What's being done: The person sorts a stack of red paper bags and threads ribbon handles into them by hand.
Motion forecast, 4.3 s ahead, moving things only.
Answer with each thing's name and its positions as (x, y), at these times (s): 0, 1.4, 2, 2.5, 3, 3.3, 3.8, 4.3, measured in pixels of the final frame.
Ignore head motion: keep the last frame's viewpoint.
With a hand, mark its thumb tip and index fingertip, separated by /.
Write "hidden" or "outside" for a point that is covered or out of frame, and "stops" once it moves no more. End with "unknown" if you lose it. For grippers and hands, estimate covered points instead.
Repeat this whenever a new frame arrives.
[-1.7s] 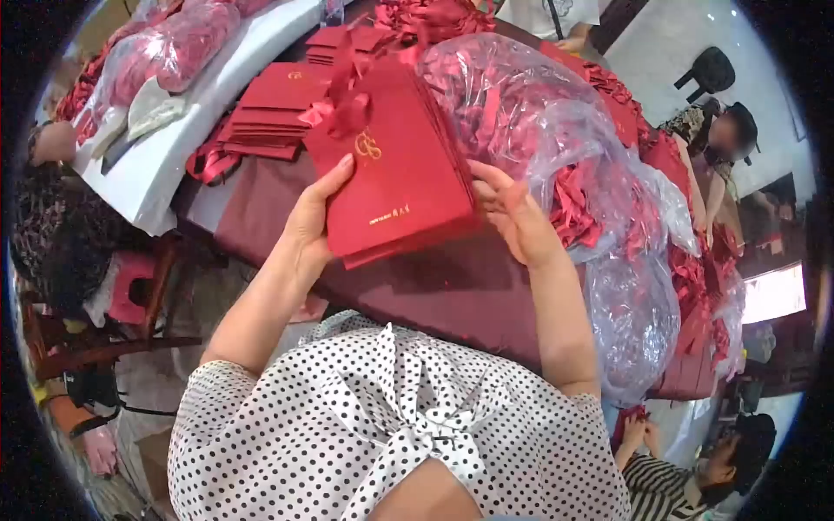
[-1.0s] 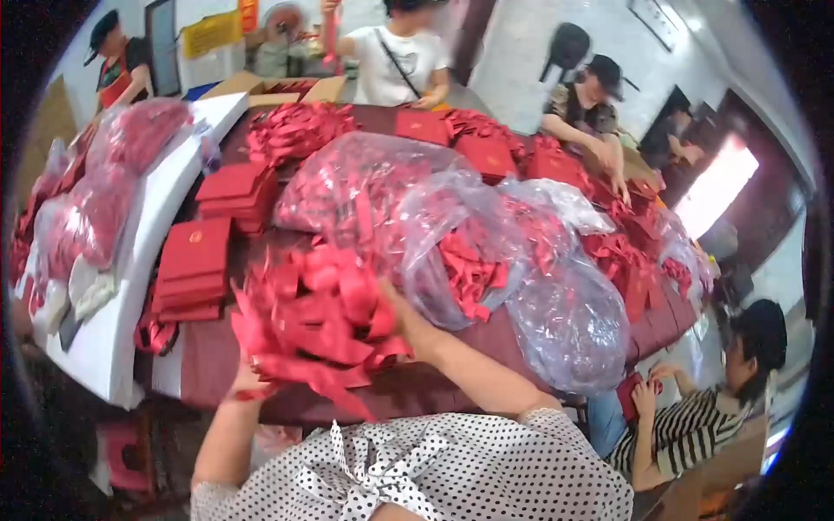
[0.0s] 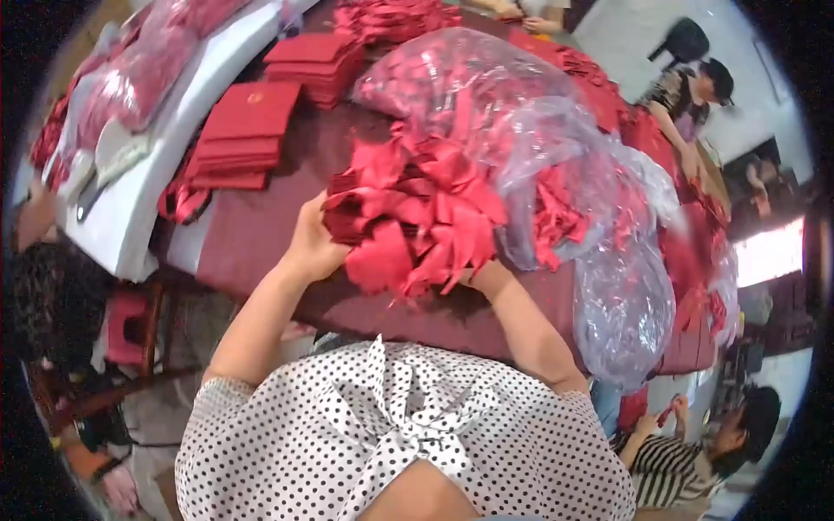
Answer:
stack of red paper bags with ribbon handles: (410, 219) (338, 226) (332, 214) (312, 199) (314, 259) (311, 261) (312, 249) (332, 230)
left hand: (346, 253)/(331, 201) (343, 250)/(327, 202) (286, 210)/(310, 198) (289, 188)/(296, 153) (318, 246)/(313, 204) (300, 281)/(303, 196) (307, 270)/(274, 225) (316, 267)/(303, 233)
right hand: (409, 279)/(399, 252) (316, 287)/(284, 166) (432, 247)/(409, 184) (442, 145)/(407, 126) (361, 268)/(408, 117) (334, 262)/(337, 203) (337, 242)/(338, 197) (355, 261)/(330, 153)

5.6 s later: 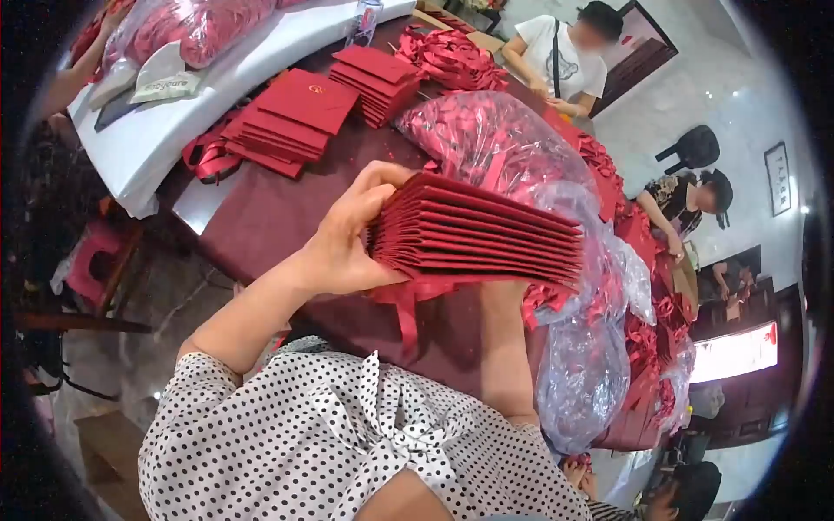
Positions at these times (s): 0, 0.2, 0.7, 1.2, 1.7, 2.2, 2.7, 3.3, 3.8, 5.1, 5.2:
stack of red paper bags with ribbon handles: (469, 234) (459, 230) (424, 255) (412, 261) (419, 256) (408, 264) (404, 251) (407, 265) stops
left hand: (413, 269)/(422, 212) (428, 272)/(429, 206) (374, 257)/(384, 216) (383, 265)/(398, 238) (392, 266)/(414, 230) (385, 274)/(406, 236) (350, 268)/(376, 196) (377, 273)/(470, 209) (406, 243)/(429, 214) (416, 222)/(425, 217) (414, 220)/(423, 216)
right hand: (449, 256)/(487, 221) (468, 254)/(496, 217) (421, 325)/(530, 194) (409, 290)/(432, 258) (412, 289)/(430, 255) (406, 287)/(419, 258) (402, 286)/(415, 260) (402, 287)/(411, 264) (404, 292)/(416, 264) (399, 301)/(421, 253) (399, 301)/(420, 252)

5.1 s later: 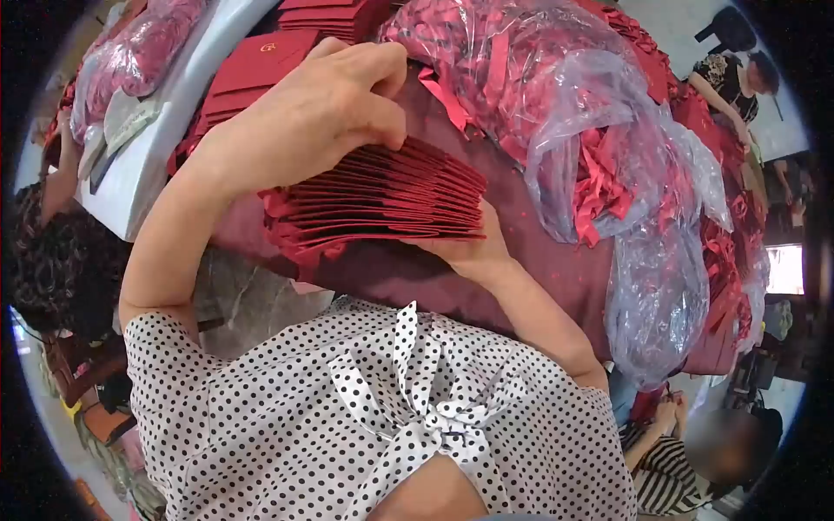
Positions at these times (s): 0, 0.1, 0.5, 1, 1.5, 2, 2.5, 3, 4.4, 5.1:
stack of red paper bags with ribbon handles: (384, 195) (388, 195) (386, 191) (385, 209) (418, 183) (425, 182) (457, 152) (437, 204) (667, 355) (673, 303)
left hand: (376, 144)/(383, 134) (374, 142)/(383, 133) (370, 150)/(366, 140) (353, 263)/(397, 130) (376, 197)/(388, 150) (372, 218)/(371, 172) (402, 163)/(414, 150) (395, 226)/(372, 162) (680, 324)/(686, 319) (673, 306)/(689, 282)
right hand: (405, 241)/(421, 176) (404, 242)/(419, 174) (405, 238)/(421, 173) (411, 234)/(424, 183) (422, 217)/(429, 168) (432, 231)/(454, 170) (625, 191)/(500, 148) (488, 258)/(513, 188) (636, 369)/(662, 334) (688, 311)/(682, 300)

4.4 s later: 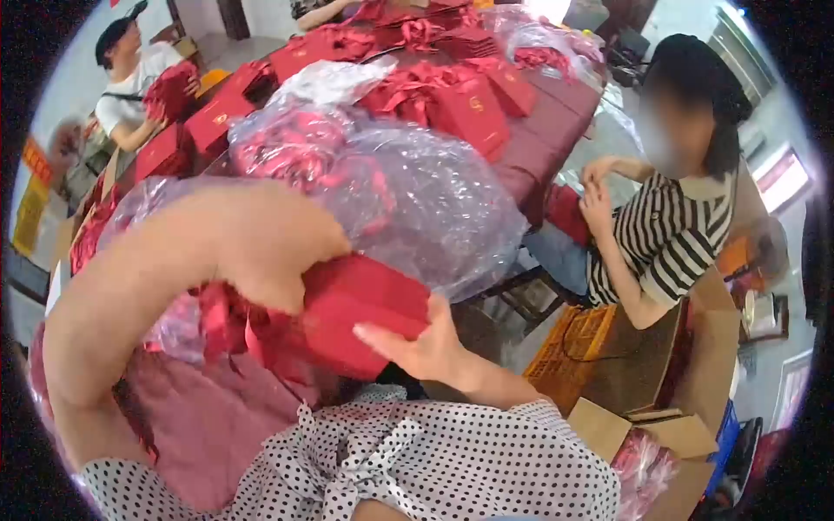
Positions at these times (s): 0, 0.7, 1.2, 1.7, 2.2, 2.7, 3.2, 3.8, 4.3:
stack of red paper bags with ribbon handles: (349, 317) (417, 192) (408, 176) (389, 188) (428, 180) (351, 198) stops
large clear plastic bag of red ribbons: (176, 208) (176, 208) (176, 208) (176, 208) (176, 208) (133, 297) (136, 304) (164, 278) (135, 285)
left hand: (293, 302)/(321, 267) (414, 196)/(405, 157) (359, 167)/(366, 156) outside (201, 495)/(206, 473) (213, 373)/(177, 346) (174, 321)/(153, 303) (132, 256)/(139, 256) (130, 308)/(114, 298)
right hand: (359, 354)/(365, 279) (433, 174)/(430, 170) (401, 231)/(416, 192) (387, 234)/(398, 167) (390, 218)/(393, 155) (221, 294)/(189, 250) (209, 336)/(203, 318) (227, 302)/(199, 299) (204, 358)/(167, 313)

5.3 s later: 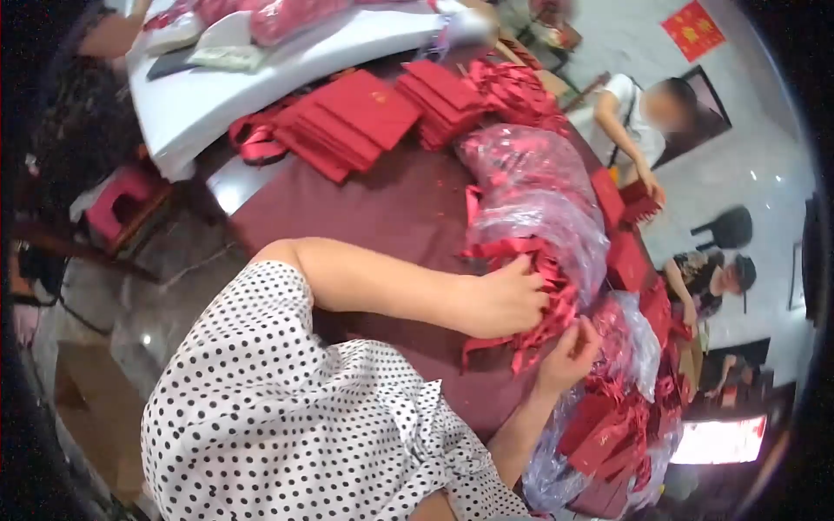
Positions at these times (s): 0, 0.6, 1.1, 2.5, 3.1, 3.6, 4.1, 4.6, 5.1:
large clear plastic bag of red ribbons: (534, 221) (509, 227) stops
stack of red paper bags without handles: (347, 124) (324, 140) (325, 160) (415, 272) (443, 338) (450, 345) (459, 343) stops
red ribbon handle: hidden hidden hidden hidden (520, 369) (512, 362) (528, 360) (602, 352) (537, 277)
left hand: (484, 315)/(486, 303) (326, 125)/(280, 115) (324, 145)/(279, 124) (395, 264)/(404, 200) (440, 325)/(428, 270) (437, 319)/(436, 251) (489, 339)/(492, 307) (483, 342)/(485, 313) (483, 300)/(486, 299)
right hand: (580, 324)/(587, 314) (415, 309)/(422, 281) (353, 149)/(346, 152) (413, 294)/(460, 258) (531, 376)/(535, 363) (520, 370)/(524, 366) (503, 385)/(506, 380) (658, 341)/(665, 330) (491, 309)/(489, 305)

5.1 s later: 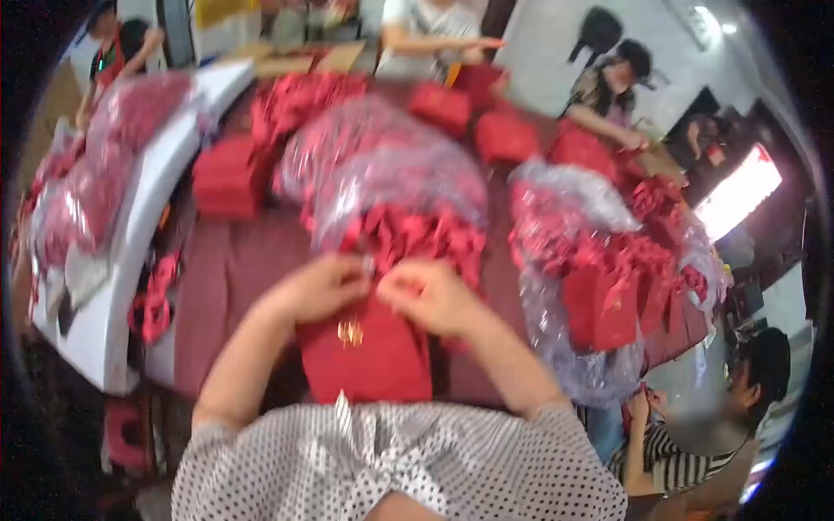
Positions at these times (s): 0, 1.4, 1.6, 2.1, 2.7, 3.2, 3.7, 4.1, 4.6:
red ribbon handle: (388, 284) (397, 345) (395, 349) (394, 348) (390, 356) (399, 343) (362, 360) (378, 345) (340, 332)
left hand: (366, 336)/(370, 333) (350, 354)/(349, 349) (355, 351)/(352, 349) (354, 352)/(348, 347) (360, 353)/(352, 349) (354, 349)/(357, 345) (353, 345)/(351, 347) (354, 350)/(356, 350) (321, 330)/(318, 327)
right hand: (365, 343)/(366, 340) (379, 348)/(382, 345) (379, 350)/(383, 344) (377, 348)/(384, 343) (378, 351)/(384, 346) (380, 345)/(385, 341) (372, 355)/(376, 353) (365, 357)/(373, 340) (367, 365)/(373, 348)

